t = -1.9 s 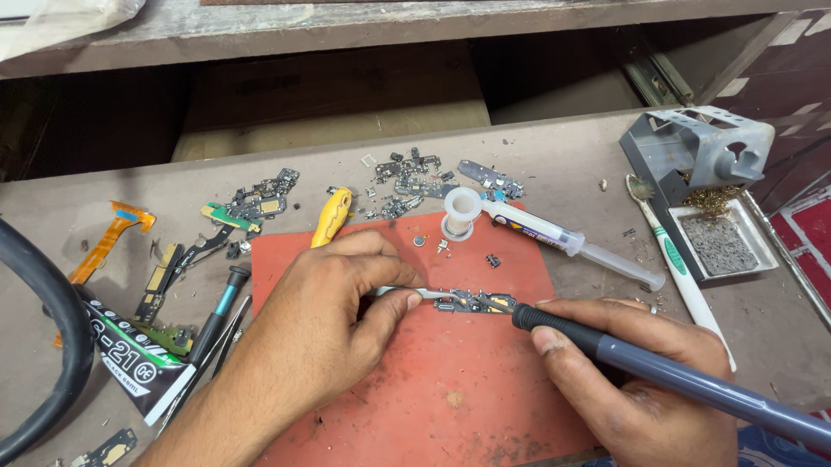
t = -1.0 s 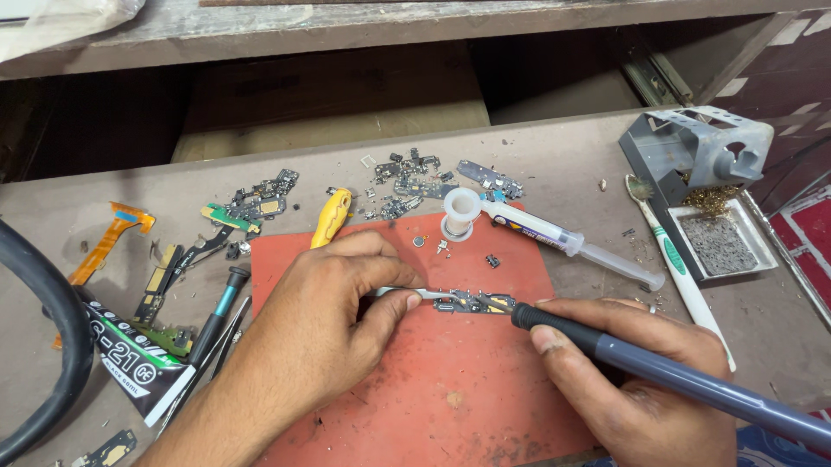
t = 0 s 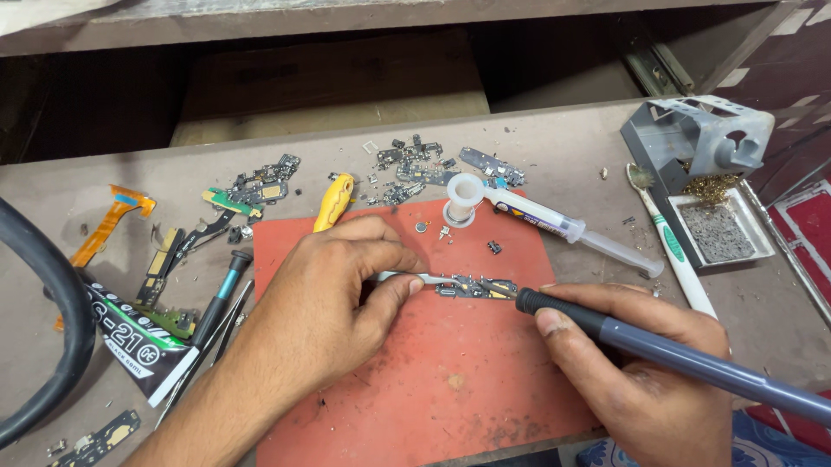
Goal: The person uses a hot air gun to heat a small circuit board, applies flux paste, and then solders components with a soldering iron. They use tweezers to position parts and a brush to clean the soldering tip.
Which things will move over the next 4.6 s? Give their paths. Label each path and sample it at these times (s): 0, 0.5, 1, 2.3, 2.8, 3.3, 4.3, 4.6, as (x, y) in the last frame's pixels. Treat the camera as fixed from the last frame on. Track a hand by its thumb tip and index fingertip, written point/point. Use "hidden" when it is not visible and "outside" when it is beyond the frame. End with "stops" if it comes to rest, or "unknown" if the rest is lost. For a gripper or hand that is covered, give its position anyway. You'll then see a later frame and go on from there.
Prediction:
blue-grey soldering iron: (657, 348) (654, 346) (651, 345) (642, 340) (640, 340) stops

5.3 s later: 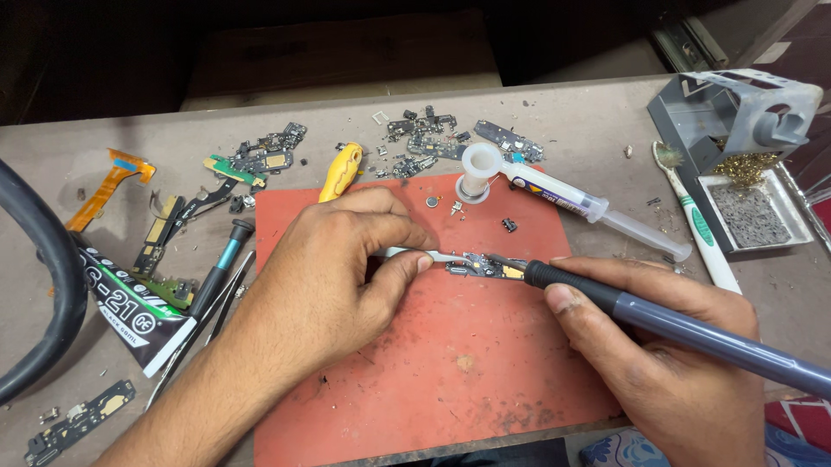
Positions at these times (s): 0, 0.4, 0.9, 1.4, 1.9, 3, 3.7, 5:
blue-grey soldering iron: (663, 323) (664, 324) (664, 323) (665, 318) (681, 319) (684, 321) (708, 305) (718, 331)
curved silver tweezers: (414, 253) (415, 254) (416, 254) (415, 253) (416, 255) (417, 255) (425, 248) (458, 256)
left hand: (425, 263)/(427, 259) (423, 264)/(426, 260) (423, 263)/(427, 259) (423, 262)/(428, 256) (423, 264)/(429, 258) (426, 263)/(429, 260) (430, 257)/(437, 248) (460, 262)/(468, 255)
right hand: (561, 299)/(565, 261) (561, 300)/(565, 262) (559, 299)/(565, 262) (564, 295)/(566, 261) (577, 288)/(579, 261) (579, 292)/(577, 268) (619, 272)/(603, 254) (615, 306)/(615, 275)

